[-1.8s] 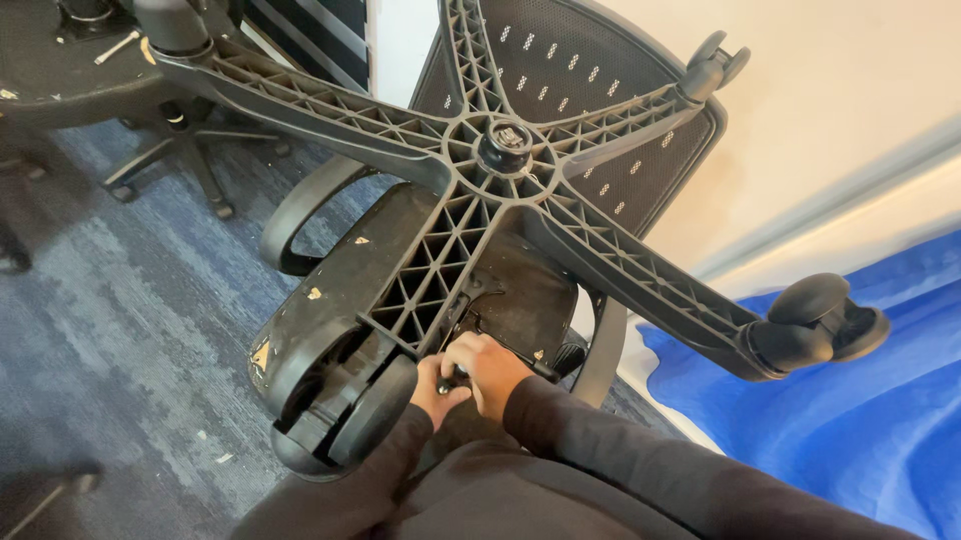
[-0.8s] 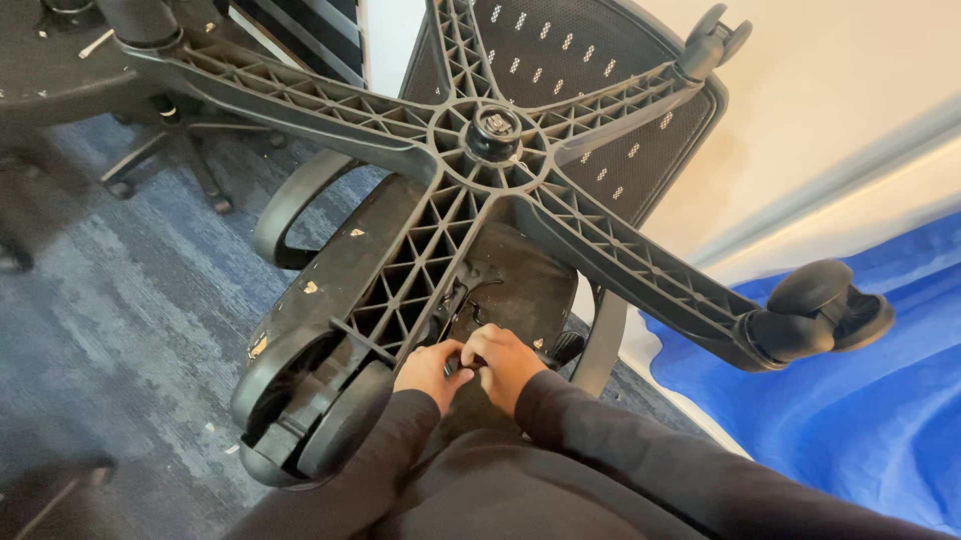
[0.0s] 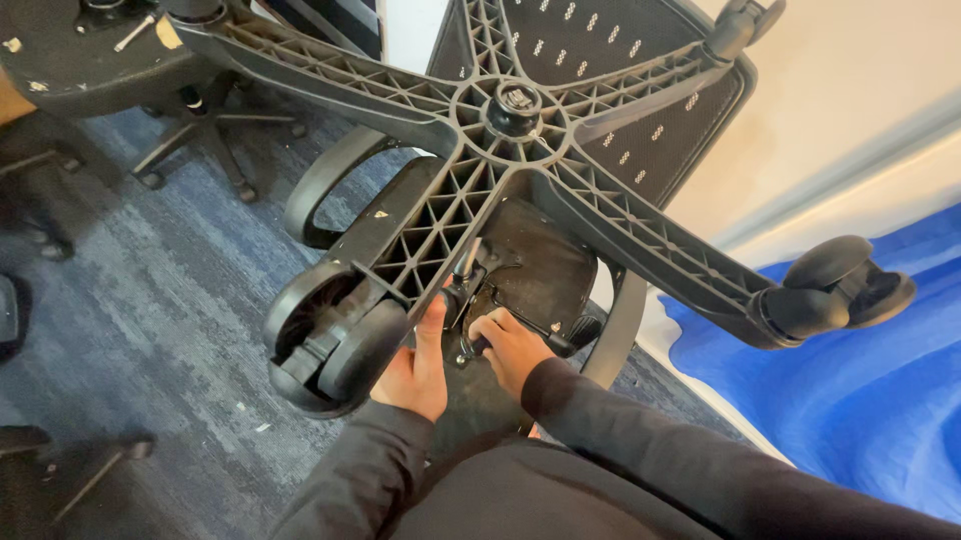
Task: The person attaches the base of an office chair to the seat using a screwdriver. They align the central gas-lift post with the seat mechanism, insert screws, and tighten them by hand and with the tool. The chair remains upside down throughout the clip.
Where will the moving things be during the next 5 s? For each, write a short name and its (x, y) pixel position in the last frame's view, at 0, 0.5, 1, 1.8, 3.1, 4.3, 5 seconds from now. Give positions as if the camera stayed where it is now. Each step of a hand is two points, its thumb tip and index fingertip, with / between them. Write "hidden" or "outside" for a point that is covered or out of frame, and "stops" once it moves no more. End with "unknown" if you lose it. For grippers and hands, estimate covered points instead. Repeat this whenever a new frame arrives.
black-handled screwdriver: (479, 345) (476, 347) (470, 343) (454, 358) (452, 355) (446, 354) (439, 364)
left hand: (439, 309)/(439, 289) (403, 286)/(407, 271) (465, 394)/(471, 377) (461, 366)/(463, 348) (460, 368)/(452, 351) (455, 371)/(450, 347) (447, 373)/(441, 356)
right hand: (487, 356)/(475, 338) (490, 357)/(475, 338) (485, 353)/(469, 340) (452, 365)/(448, 346) (456, 371)/(452, 348) (451, 372)/(450, 347) (443, 378)/(437, 356)

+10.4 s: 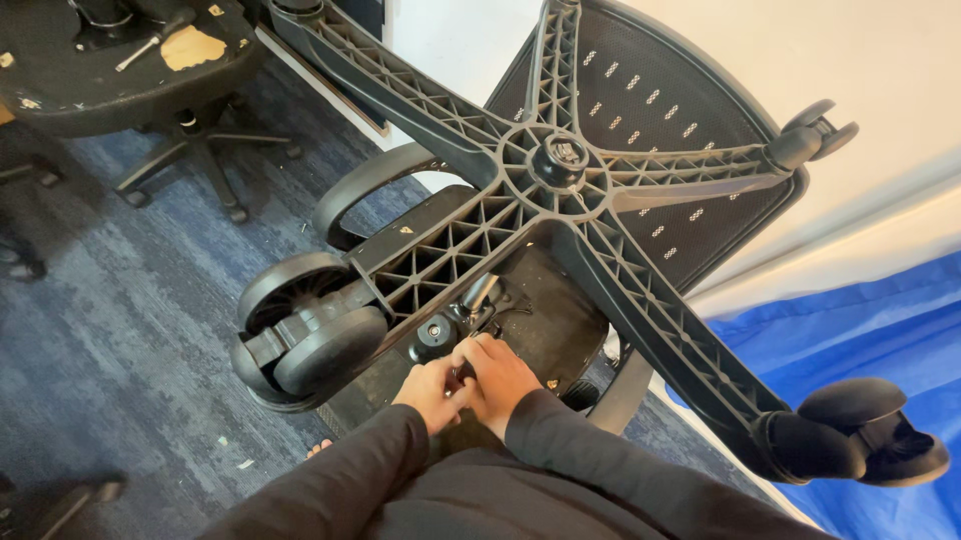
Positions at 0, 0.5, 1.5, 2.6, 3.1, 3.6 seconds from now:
black-handled screwdriver: (459, 375) (455, 385) (476, 368) (521, 391) (490, 373) (488, 376)
left hand: (468, 388)/(466, 376) (463, 395)/(460, 381) (434, 404)/(436, 377) (422, 384)/(424, 369) (375, 432)/(344, 419) (387, 431)/(357, 398)
right hand: (467, 380)/(459, 361) (464, 395)/(457, 375) (474, 373)/(466, 357) (518, 401)/(514, 390) (487, 384)/(489, 359) (485, 383)/(489, 361)

